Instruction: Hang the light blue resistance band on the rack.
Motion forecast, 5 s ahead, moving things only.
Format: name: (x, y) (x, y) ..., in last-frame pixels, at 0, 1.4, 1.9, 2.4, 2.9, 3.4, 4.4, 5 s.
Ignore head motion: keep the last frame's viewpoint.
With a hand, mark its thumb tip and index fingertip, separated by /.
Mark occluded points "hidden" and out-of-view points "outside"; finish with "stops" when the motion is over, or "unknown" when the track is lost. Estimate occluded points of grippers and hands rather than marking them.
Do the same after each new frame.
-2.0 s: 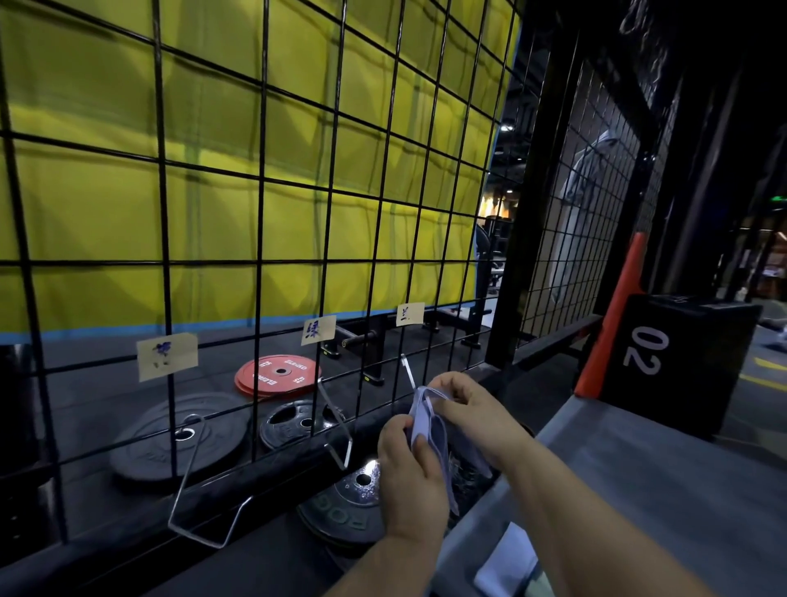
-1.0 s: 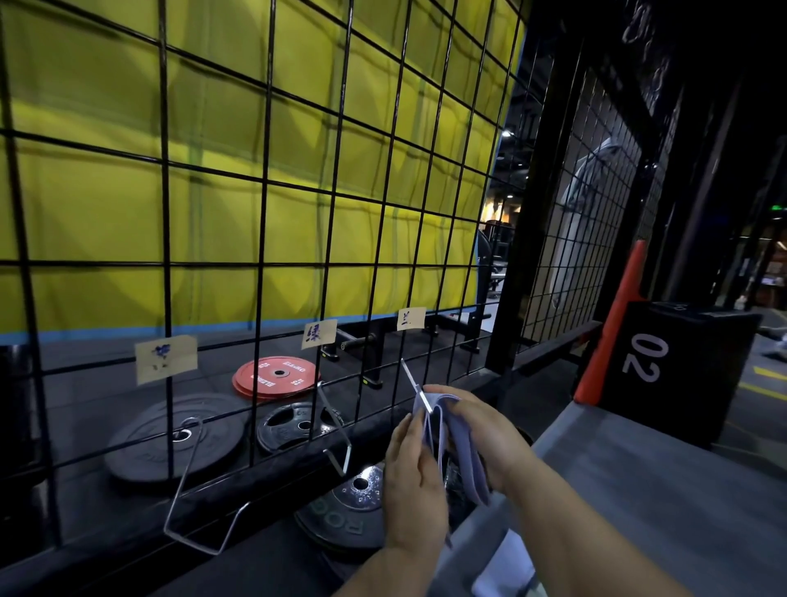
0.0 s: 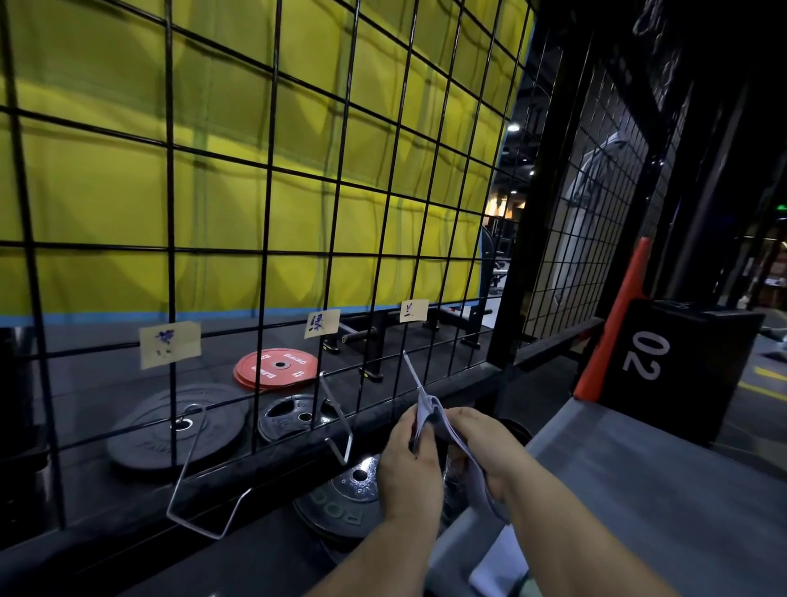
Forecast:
left hand: (427, 423)/(425, 400) (415, 412)/(420, 386) (414, 413)/(416, 392) (423, 414)/(417, 391) (413, 399)/(416, 392) (414, 418)/(414, 405) (427, 406)/(423, 382) (414, 391)/(423, 391)
right hand: (434, 417)/(422, 434) (422, 388)/(429, 420) (439, 388)/(425, 412) (424, 379)/(419, 405) (422, 386)/(418, 403) (423, 398)/(411, 427) (433, 406)/(421, 423) (430, 398)/(423, 425)

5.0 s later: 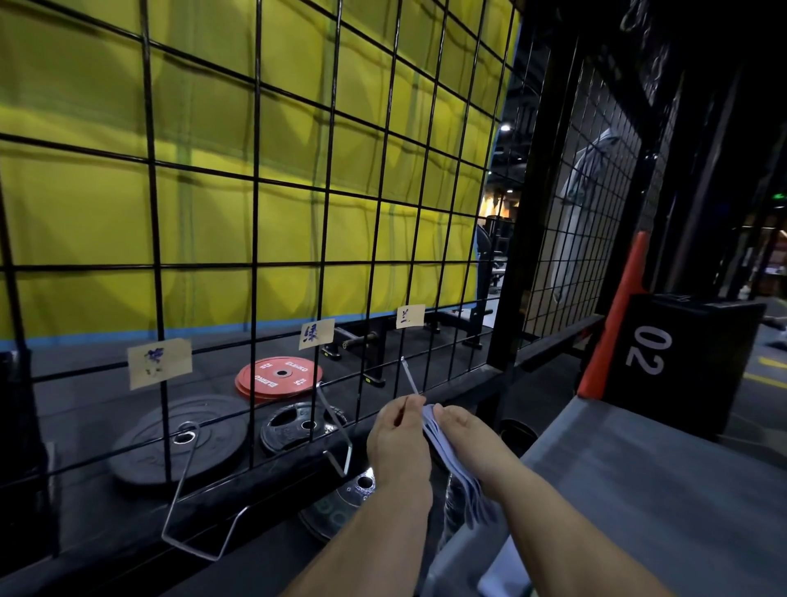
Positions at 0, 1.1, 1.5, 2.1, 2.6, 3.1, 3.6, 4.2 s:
light blue resistance band: (453, 462) (424, 447) (424, 446) (425, 459) (425, 472) stops
left hand: (413, 398)/(422, 398) (429, 450)/(423, 442) (431, 458)/(422, 458) (431, 479)/(419, 486) (429, 495)/(424, 503) (430, 510)/(419, 525) (426, 519)/(418, 533) (464, 565)/(452, 585)
right hand: (430, 404)/(425, 432) (427, 437)/(405, 453) (427, 457)/(409, 465) (431, 503)/(405, 509) (435, 514)/(424, 528) (435, 522)/(426, 538) (436, 525)/(428, 545) outside/(506, 590)

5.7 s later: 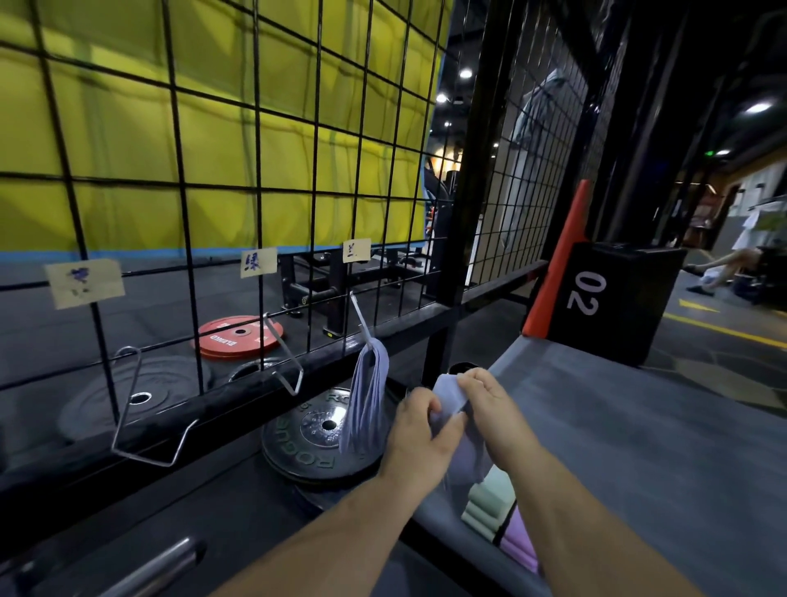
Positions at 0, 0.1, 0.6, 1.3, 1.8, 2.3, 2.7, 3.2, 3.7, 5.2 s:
light blue resistance band: (461, 428) (461, 426) (425, 412) (381, 354) (372, 350) (378, 356) (386, 366) (394, 379) (391, 378) (385, 380)
left hand: (460, 413)/(439, 415) (455, 406)/(437, 407) (403, 377)/(399, 404) (355, 347)/(356, 354) (359, 355)/(354, 344) (364, 368)/(355, 352) (356, 361)/(367, 339) (362, 378)/(361, 363) (363, 397)/(363, 364) (388, 364)/(379, 330)
right hand: (458, 377)/(460, 394) (457, 372)/(459, 390) (415, 364)/(421, 382) (381, 326)/(370, 323) (366, 314)/(356, 319) (375, 322)/(364, 327) (383, 322)/(367, 325) (393, 341)/(381, 346) (394, 346)/(388, 354) (387, 359)/(383, 340)

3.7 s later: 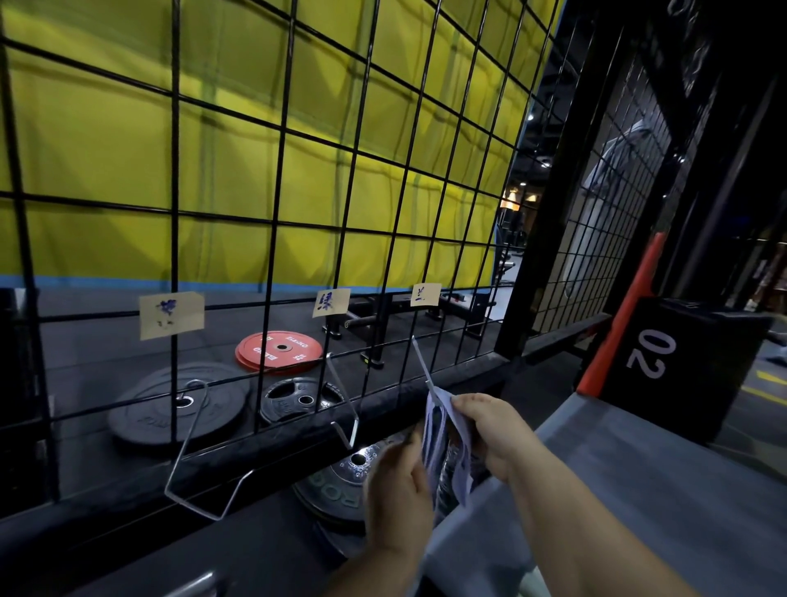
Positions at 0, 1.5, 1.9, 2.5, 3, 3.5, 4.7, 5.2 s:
light blue resistance band: (450, 441) (448, 446) (453, 452) (446, 450) (447, 449) (436, 431) (437, 456) (437, 454)
left hand: (414, 454)/(417, 416) (447, 423)/(440, 383) (426, 427)/(432, 385) (435, 433)/(430, 392) (434, 428)/(428, 394) (451, 453)/(430, 433) (435, 486)/(423, 502) (441, 491)/(426, 506)
right hand: (452, 400)/(444, 407) (446, 417)/(445, 395) (460, 416)/(439, 397) (455, 427)/(441, 408) (447, 416)/(442, 425) (442, 442)/(422, 451) (442, 489)/(429, 496) (443, 493)/(433, 508)

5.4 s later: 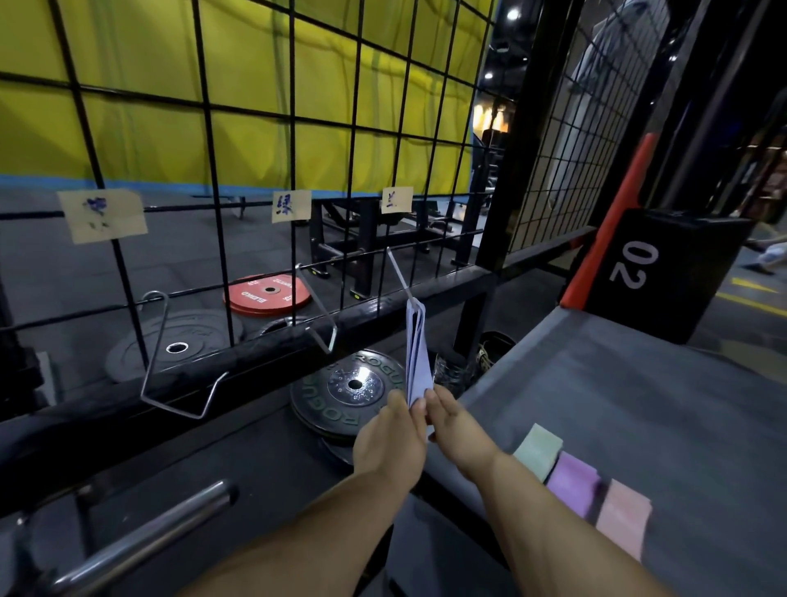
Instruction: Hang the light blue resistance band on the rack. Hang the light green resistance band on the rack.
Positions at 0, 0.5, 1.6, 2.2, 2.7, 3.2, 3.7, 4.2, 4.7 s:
light blue resistance band: (418, 357) (419, 357) (415, 339) stops
light green resistance band: (536, 453) (536, 453) (536, 453) (536, 453) (538, 455) (532, 429) (461, 456) (433, 412) (311, 353)
left hand: (420, 392)/(409, 406) (417, 394)/(408, 408) (451, 437)/(439, 459) (507, 469)/(500, 461) (519, 425)/(522, 411) (523, 392)/(533, 364) (478, 385)/(461, 354) (417, 376)/(416, 390) (320, 360)/(321, 354)
right hand: (427, 396)/(418, 409) (426, 395)/(419, 408) (498, 424)/(490, 424) (558, 484)/(530, 463) (544, 448)/(553, 443) (536, 401)/(547, 404) (479, 383)/(503, 397) (425, 369)/(439, 379) (337, 345)/(351, 345)

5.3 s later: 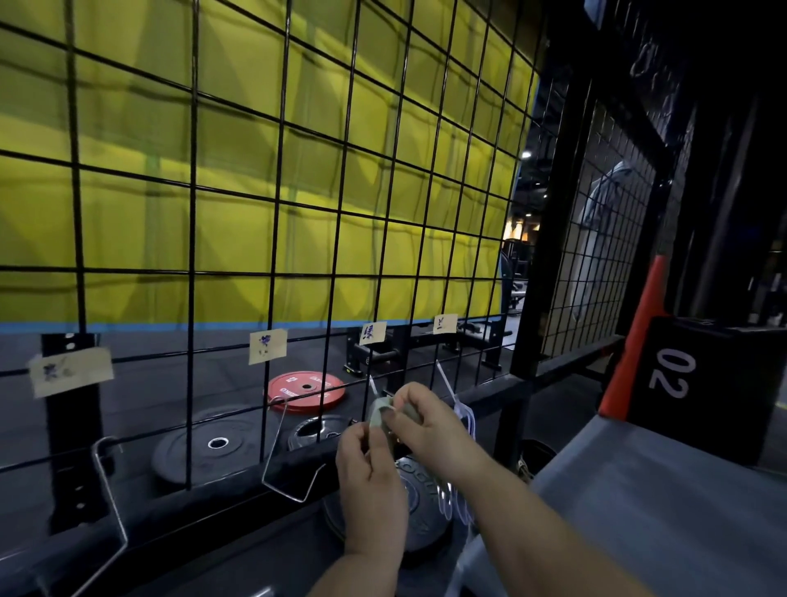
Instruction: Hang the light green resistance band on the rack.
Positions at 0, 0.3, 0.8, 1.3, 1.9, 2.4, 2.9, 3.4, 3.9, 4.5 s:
light green resistance band: (385, 415) (410, 437) (412, 451) (425, 456) (431, 480) (439, 484) (419, 472) (432, 507) (424, 512) (405, 485)
left hand: (375, 424)/(385, 422) (382, 421)/(385, 416) (392, 420)/(367, 393) (406, 419)/(387, 387) (419, 413)/(409, 403) (406, 414)/(385, 401) (402, 443)/(401, 417) (404, 436)/(409, 425) (411, 451)/(391, 419) (431, 502)/(422, 501)
right hand: (381, 412)/(394, 421) (384, 406)/(403, 408) (392, 401)/(389, 410) (410, 393)/(381, 415) (393, 417)/(381, 423) (406, 443)/(390, 442) (414, 441)/(406, 463) (407, 444)/(400, 461) (407, 461)/(388, 471) (423, 505)/(408, 512)

